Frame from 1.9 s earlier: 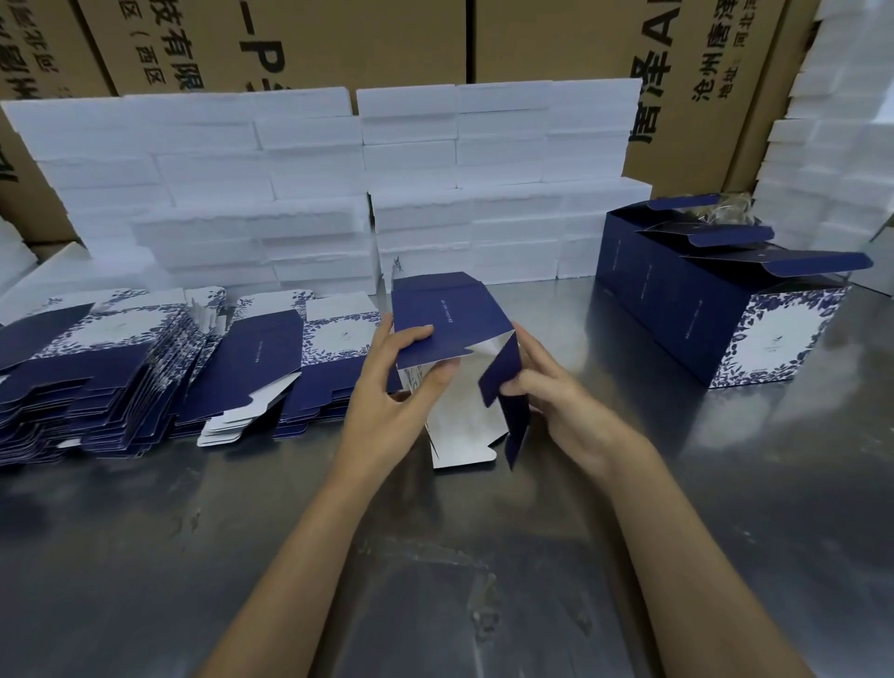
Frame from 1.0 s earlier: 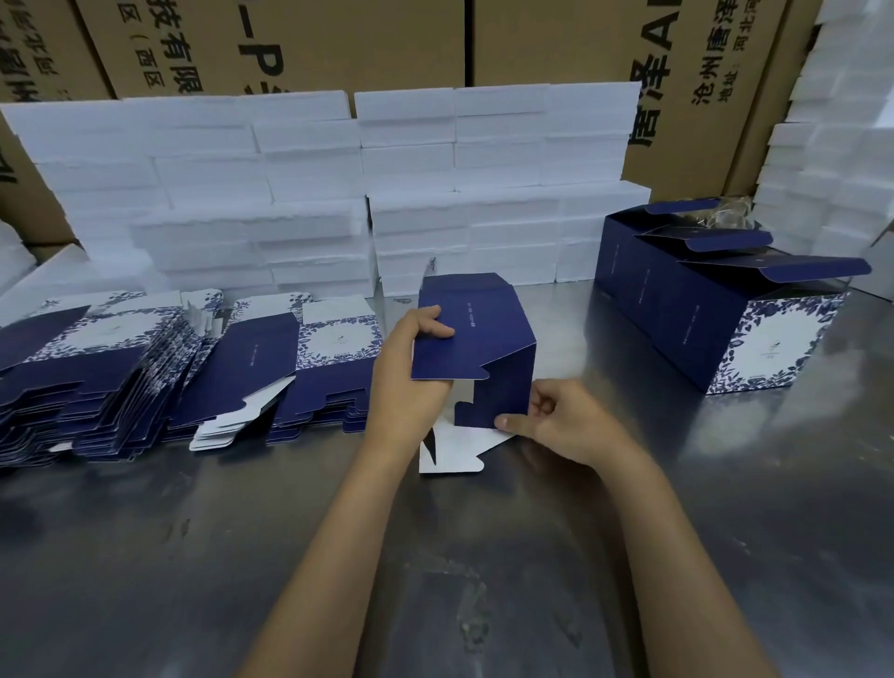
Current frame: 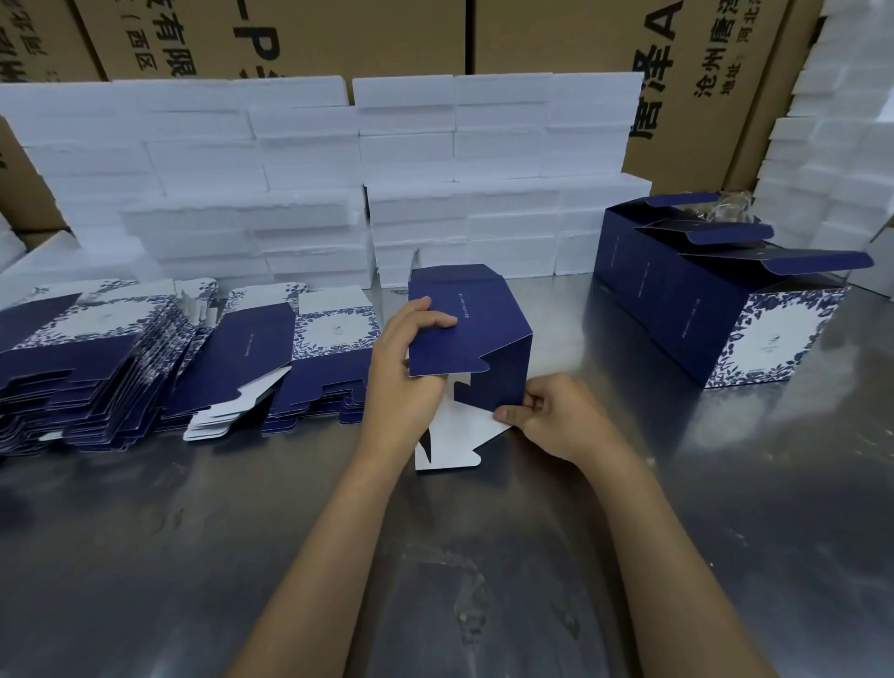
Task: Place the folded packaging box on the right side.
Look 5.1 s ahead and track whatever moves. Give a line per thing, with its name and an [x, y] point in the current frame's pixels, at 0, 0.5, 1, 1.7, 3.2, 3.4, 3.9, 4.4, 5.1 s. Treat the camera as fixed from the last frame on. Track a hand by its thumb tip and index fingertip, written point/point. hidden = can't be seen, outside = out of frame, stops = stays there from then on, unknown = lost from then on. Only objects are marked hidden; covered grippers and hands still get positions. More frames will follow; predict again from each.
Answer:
navy floral packaging box: [469, 356] [468, 355] [466, 356] [467, 355] [475, 359] [475, 359] [478, 359] [470, 352] [490, 336]
left hand: [446, 358]/[457, 324] [444, 359]/[455, 322] [445, 355]/[452, 325] [454, 363]/[454, 321] [468, 350]/[469, 331] [465, 349]/[469, 330] [461, 350]/[464, 331] [444, 337]/[439, 309] [488, 393]/[471, 434]
right hand: [497, 409]/[526, 419] [492, 399]/[530, 412] [495, 382]/[532, 399] [515, 344]/[538, 372] [485, 346]/[484, 328] [487, 344]/[486, 324] [501, 344]/[499, 329] [491, 345]/[511, 338] [536, 337]/[528, 291]

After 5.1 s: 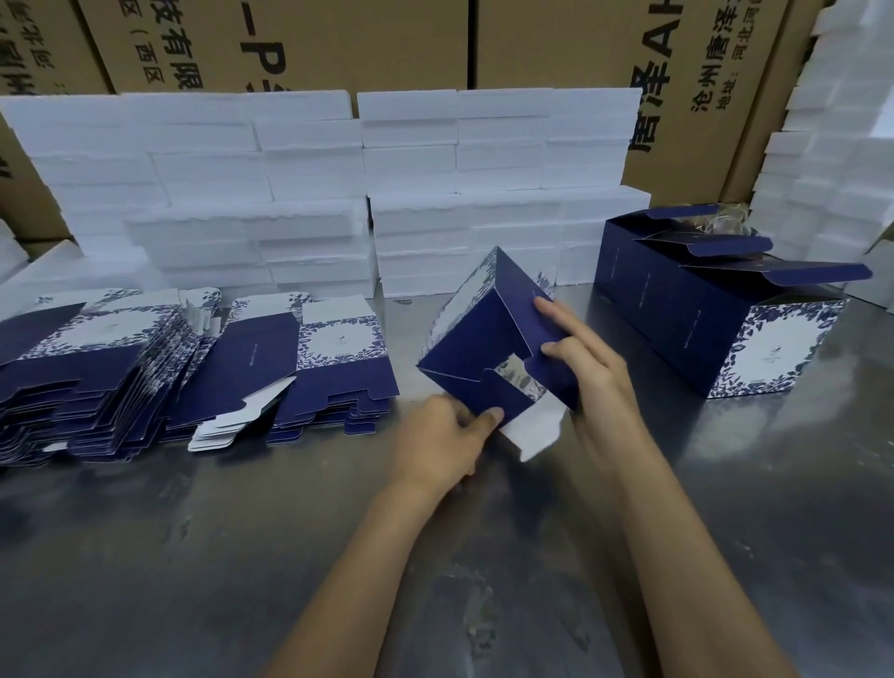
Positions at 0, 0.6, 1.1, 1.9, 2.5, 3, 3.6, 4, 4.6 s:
navy floral packaging box: [496, 347] [481, 357] [477, 366] [482, 366] [485, 365] [494, 363] [477, 356] [469, 352] [493, 355]
left hand: [493, 403]/[476, 444] [459, 348]/[458, 346] [469, 364]/[485, 345] [468, 361]/[482, 345] [454, 358]/[474, 341] [453, 366]/[476, 367] [480, 405]/[475, 372] [460, 393]/[425, 315] [467, 415]/[437, 328]
right hand: [542, 349]/[534, 302] [520, 369]/[502, 331] [489, 366]/[489, 340] [500, 363]/[498, 345] [508, 360]/[503, 345] [548, 350]/[525, 325] [533, 405]/[501, 356] [478, 394]/[502, 344] [509, 370]/[527, 347]

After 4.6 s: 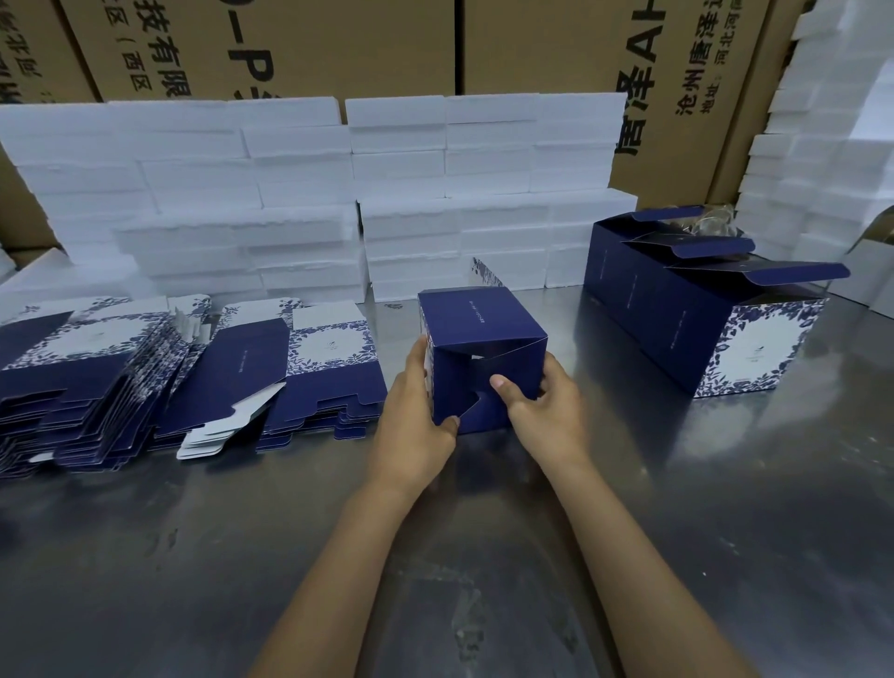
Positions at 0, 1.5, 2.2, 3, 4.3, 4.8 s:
navy floral packaging box: [482, 358] [473, 305] [485, 373] [480, 388] [478, 395] [485, 403]
left hand: [456, 418]/[426, 332] [452, 352]/[397, 307] [437, 333]/[454, 319] [421, 344]/[428, 328] [424, 346]/[438, 326] [429, 357]/[437, 343]
right hand: [498, 373]/[515, 350] [542, 354]/[533, 325] [518, 326]/[534, 307] [513, 370]/[500, 316] [514, 358]/[521, 331] [522, 351]/[554, 392]

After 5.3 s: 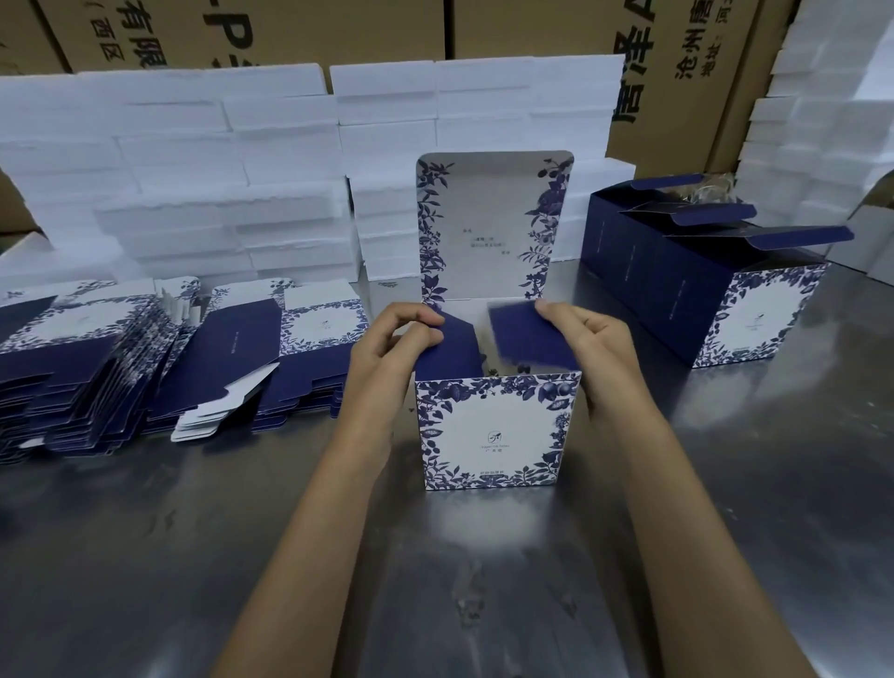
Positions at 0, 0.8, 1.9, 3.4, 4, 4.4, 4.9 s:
navy floral packaging box: [494, 387] [493, 388] [494, 408] [499, 438] [502, 432] [511, 431] [555, 396]
left hand: [438, 335]/[442, 326] [421, 317]/[429, 295] [452, 299]/[457, 308] [501, 386]/[487, 352] [488, 401]/[481, 375] [467, 402]/[464, 377] [519, 370]/[521, 349]
right hand: [535, 296]/[530, 341] [540, 313]/[535, 294] [478, 292]/[472, 301] [470, 295]/[474, 313] [512, 387]/[507, 378] [532, 386]/[531, 364] [585, 389]/[573, 342]

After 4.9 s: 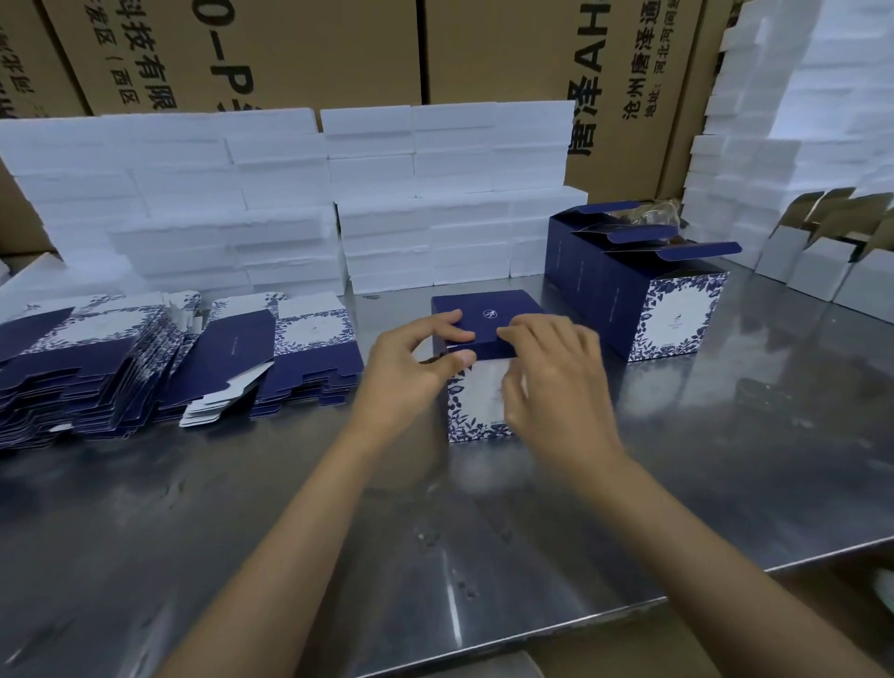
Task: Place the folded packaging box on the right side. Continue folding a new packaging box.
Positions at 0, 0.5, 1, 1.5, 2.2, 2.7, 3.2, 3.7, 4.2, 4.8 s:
navy floral packaging box: [486, 366] [520, 296] [530, 261] [529, 253] stops
navy floral packaging box: [272, 354] [272, 354] [272, 354] [272, 354] [272, 354] [271, 345] [291, 331] [297, 339] [331, 305] [414, 293]
left hand: [469, 355]/[469, 338] [511, 287]/[513, 272] [524, 252]/[525, 239] [521, 250]/[526, 226] [403, 327]/[417, 304] [272, 359]/[287, 339] [289, 336]/[280, 304] [246, 356]/[228, 361] [264, 330]/[240, 294] [342, 295]/[372, 291]
right hand: [521, 370]/[511, 333] [508, 329]/[540, 270] [525, 292]/[548, 236] [526, 285]/[548, 234] [457, 347]/[460, 322] [333, 368]/[360, 364] [395, 325]/[403, 363] [384, 333]/[390, 362] [426, 317]/[419, 322] [488, 340]/[473, 296]

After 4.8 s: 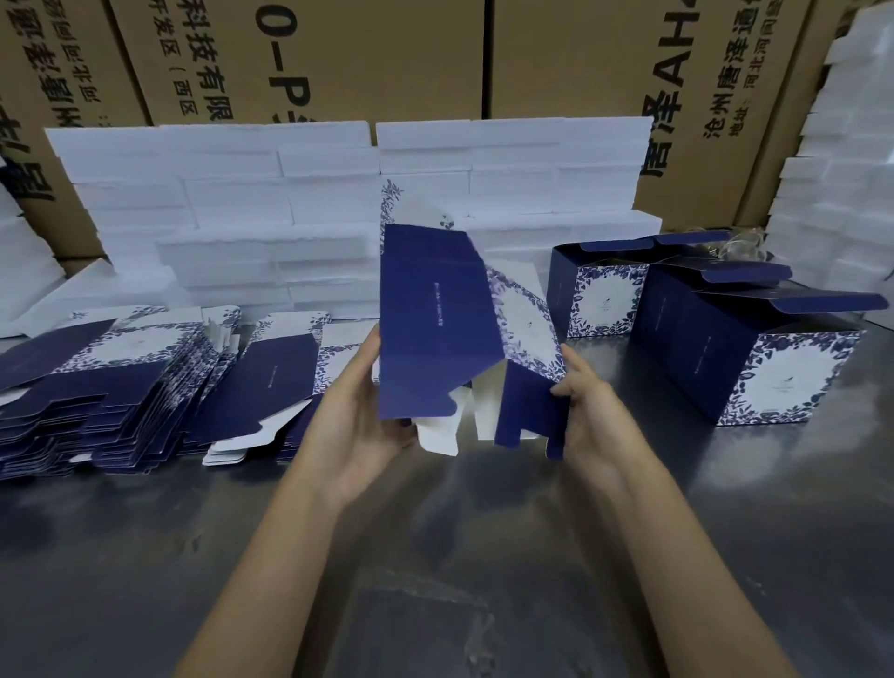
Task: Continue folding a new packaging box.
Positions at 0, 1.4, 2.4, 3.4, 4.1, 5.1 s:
navy floral packaging box: [468, 328] [491, 372] [505, 377] [489, 377] [475, 383] [480, 382]
left hand: [393, 336]/[425, 330] [417, 361]/[412, 361] [427, 364]/[429, 376] [491, 382]/[476, 332] [466, 383]/[448, 350] [458, 381]/[451, 348]
right hand: [554, 392]/[538, 338] [558, 384]/[547, 366] [583, 365]/[565, 360] [557, 404]/[532, 369] [501, 416]/[525, 405] [516, 410]/[552, 425]

